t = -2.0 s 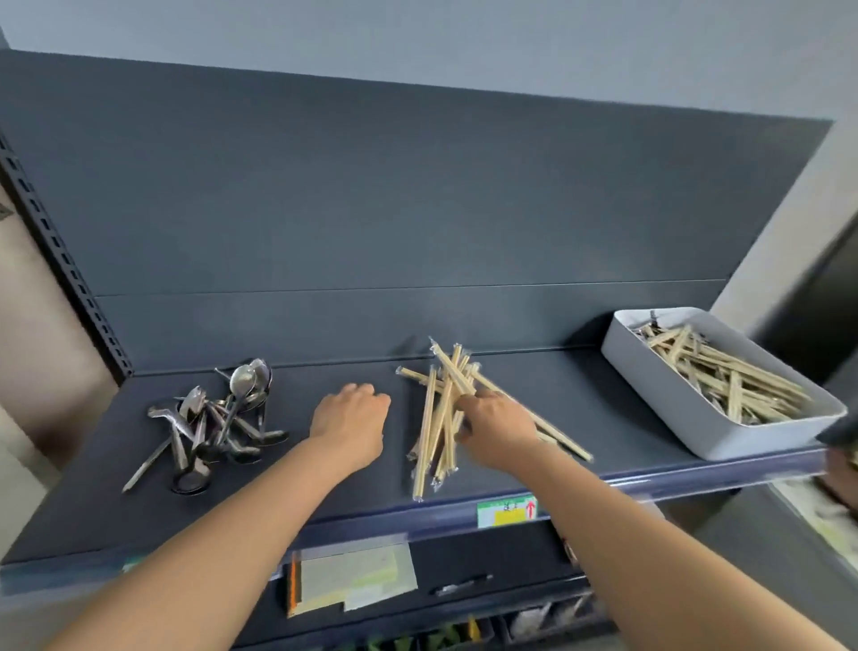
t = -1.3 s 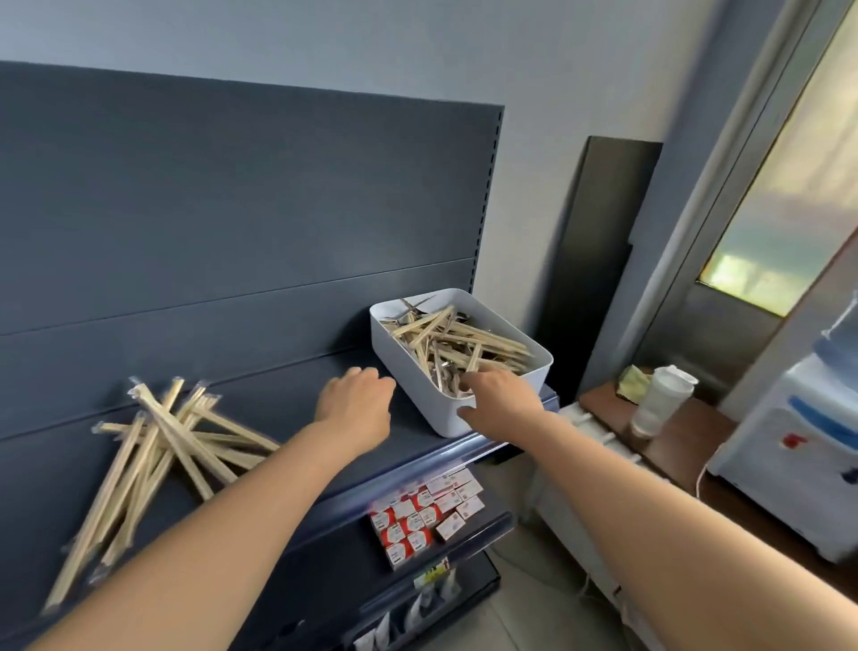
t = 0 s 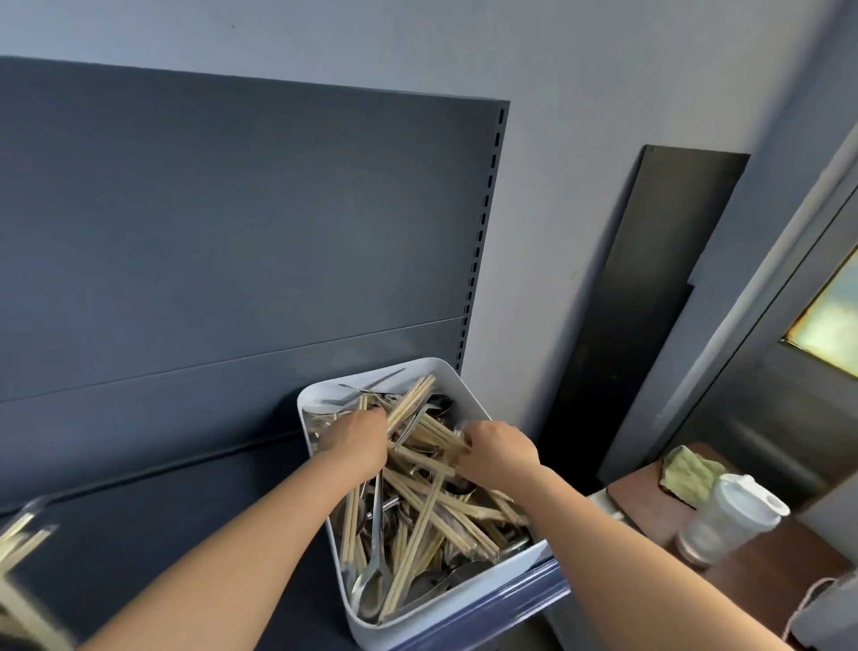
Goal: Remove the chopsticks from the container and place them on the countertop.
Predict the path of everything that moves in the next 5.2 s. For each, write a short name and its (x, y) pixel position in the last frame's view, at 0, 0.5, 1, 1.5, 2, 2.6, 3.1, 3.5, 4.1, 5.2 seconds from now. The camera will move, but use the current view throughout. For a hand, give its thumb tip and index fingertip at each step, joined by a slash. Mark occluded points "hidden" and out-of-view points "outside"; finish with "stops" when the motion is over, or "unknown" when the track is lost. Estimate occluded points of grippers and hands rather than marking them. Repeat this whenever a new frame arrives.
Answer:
bunch of wrapped wooden chopsticks: (393, 417) (379, 421) (326, 453) (120, 547) outside outside outside stops
bunch of wrapped wooden chopsticks: (452, 440) (449, 447) (416, 418) (188, 517) outside outside (3, 635) stops
left hand: (368, 434)/(373, 427) (378, 428)/(376, 423) (321, 477)/(333, 478) (120, 582)/(125, 603) outside outside outside (191, 539)/(191, 510) (379, 469)/(386, 453) (377, 384)/(395, 378)
right hand: (460, 451)/(459, 441) (451, 462)/(465, 471) (416, 448)/(412, 458) (210, 544)/(203, 561) outside outside (69, 631)/(75, 578) (300, 524)/(299, 468) (453, 469)/(446, 447) (426, 371)/(423, 390)

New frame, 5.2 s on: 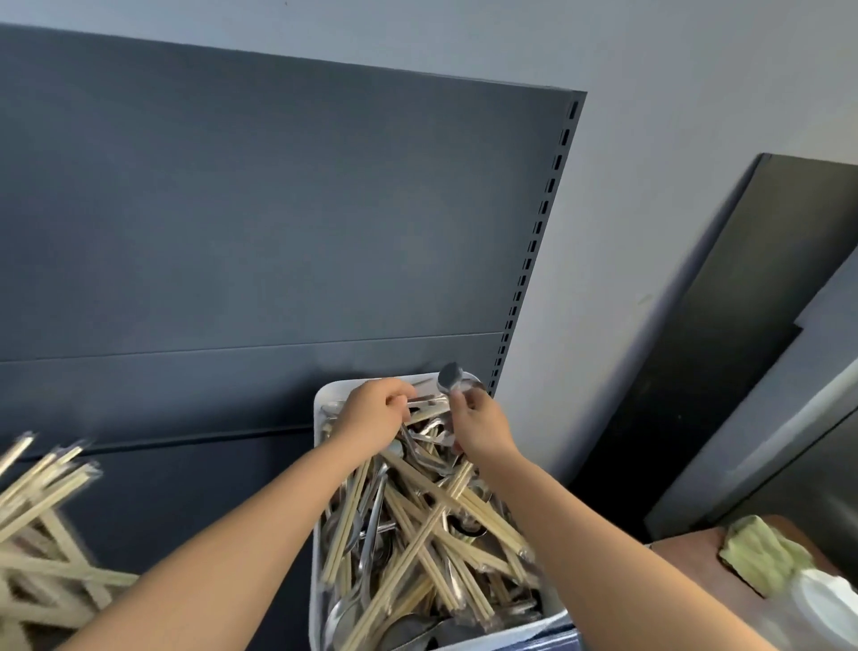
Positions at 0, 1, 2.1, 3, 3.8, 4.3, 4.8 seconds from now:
bunch of metal spoons: (413, 403) (387, 425) outside outside outside outside hidden
bunch of metal spoons: (454, 384) (428, 429) outside outside outside hidden hidden
left hand: (396, 395)/(418, 390) (373, 426)/(367, 454) outside outside outside outside outside
right hand: (451, 388)/(446, 408) (446, 452)/(452, 451) outside outside outside outside outside/(52, 548)

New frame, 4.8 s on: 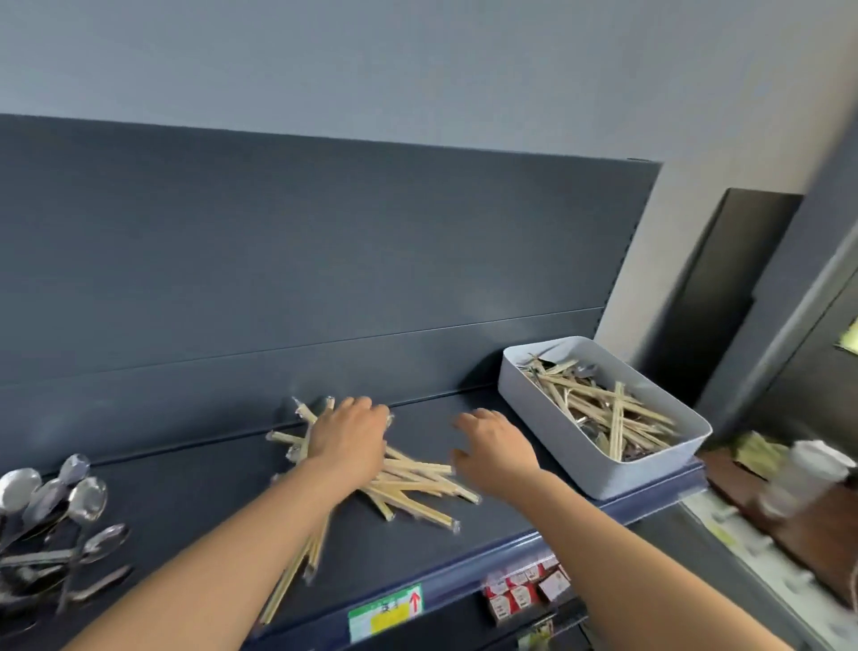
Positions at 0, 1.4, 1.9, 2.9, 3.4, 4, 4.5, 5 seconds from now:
bunch of wrapped wooden chopsticks: hidden (545, 374) (553, 366) (554, 312) (452, 318) (311, 439) (317, 474) (296, 468)
bunch of wrapped wooden chopsticks: hidden (609, 399) (633, 398) (643, 337) (566, 334) (389, 403) (376, 465) (409, 476)
left hand: (382, 429)/(382, 413) (559, 376)/(563, 369) (579, 355)/(581, 353) (597, 316)/(605, 313) (515, 326)/(525, 316) (343, 440)/(335, 415) (341, 503)/(319, 441) (436, 416)/(434, 386)
right hand: (455, 447)/(457, 423) (605, 403)/(621, 389) (634, 383)/(639, 351) (624, 336)/(621, 334) (537, 328)/(539, 338) (370, 404)/(383, 410) (364, 478)/(358, 443) (482, 405)/(478, 382)

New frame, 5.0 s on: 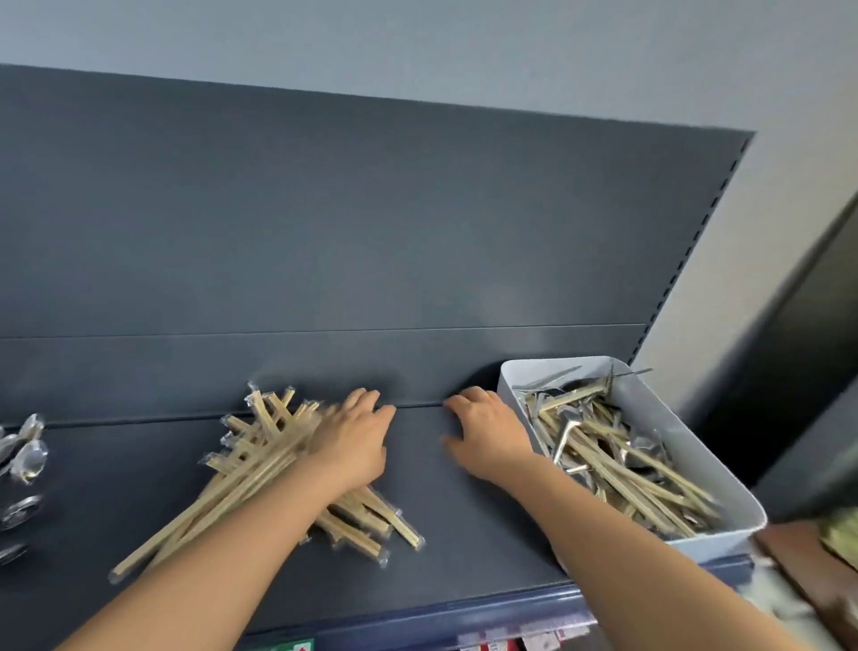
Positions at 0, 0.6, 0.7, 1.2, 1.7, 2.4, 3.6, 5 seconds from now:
bunch of metal spoons: hidden hidden (584, 418) (588, 427) (542, 390) (558, 365) outside outside
bunch of metal spoons: hidden hidden (625, 434) (617, 398) (580, 394) (583, 383) (94, 556) outside
left hand: (383, 437)/(393, 399) (586, 434)/(589, 427) (583, 450)/(586, 430) (576, 443)/(573, 430) (533, 400)/(534, 393) (556, 373)/(558, 384) (42, 590)/(54, 633) outside
right hand: (442, 433)/(448, 402) (658, 448)/(632, 431) (662, 456)/(628, 430) (621, 400)/(617, 408) (580, 400)/(577, 407) (594, 401)/(591, 390) (102, 543)/(121, 573) outside

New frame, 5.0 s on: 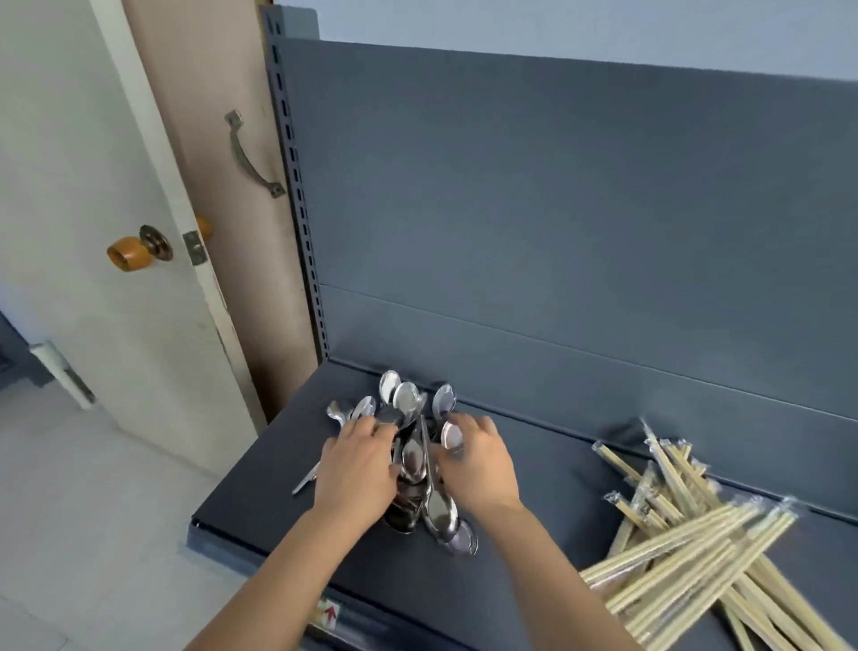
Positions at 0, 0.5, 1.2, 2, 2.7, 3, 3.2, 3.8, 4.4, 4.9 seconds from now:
left hand: (403, 454)/(398, 418) (511, 546)/(522, 492) outside outside outside outside outside outside outside outside
right hand: (436, 441)/(445, 419) (640, 569)/(675, 517) outside outside outside outside outside outside outside outside

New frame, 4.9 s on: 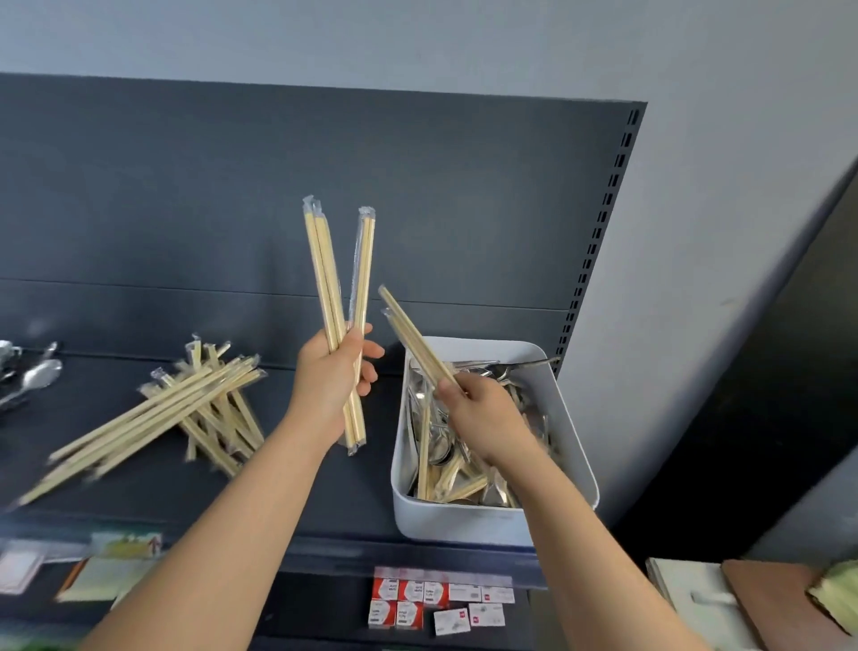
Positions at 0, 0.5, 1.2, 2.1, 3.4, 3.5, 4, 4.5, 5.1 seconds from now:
bunch of wrapped wooden chopsticks: (342, 326) (229, 384) (223, 400) (200, 403) (200, 403) (200, 403) (200, 403) (200, 403) hidden
bunch of wrapped wooden chopsticks: (432, 365) (255, 386) (210, 430) stops
bunch of metal spoons: hidden hidden hidden hidden (455, 418) (455, 414) (459, 398) (390, 380) (91, 425)
metal spoon: hidden hidden hidden hidden (503, 403) (503, 399) (495, 367) (439, 320) (107, 352)
left hand: (356, 329)/(369, 329) (228, 378)/(238, 380) (197, 447)/(178, 383) (311, 406)/(329, 373) (444, 418)/(458, 420) (456, 420)/(460, 415) (469, 393)/(464, 390) (381, 372)/(378, 372) (76, 418)/(81, 438)
right hand: (441, 376)/(437, 400) (252, 383)/(267, 411) (201, 438)/(220, 421) (368, 403)/(376, 380) (506, 416)/(516, 403) (505, 411)/(513, 393) (502, 362)/(493, 368) (453, 327)/(438, 315) (124, 357)/(109, 346)

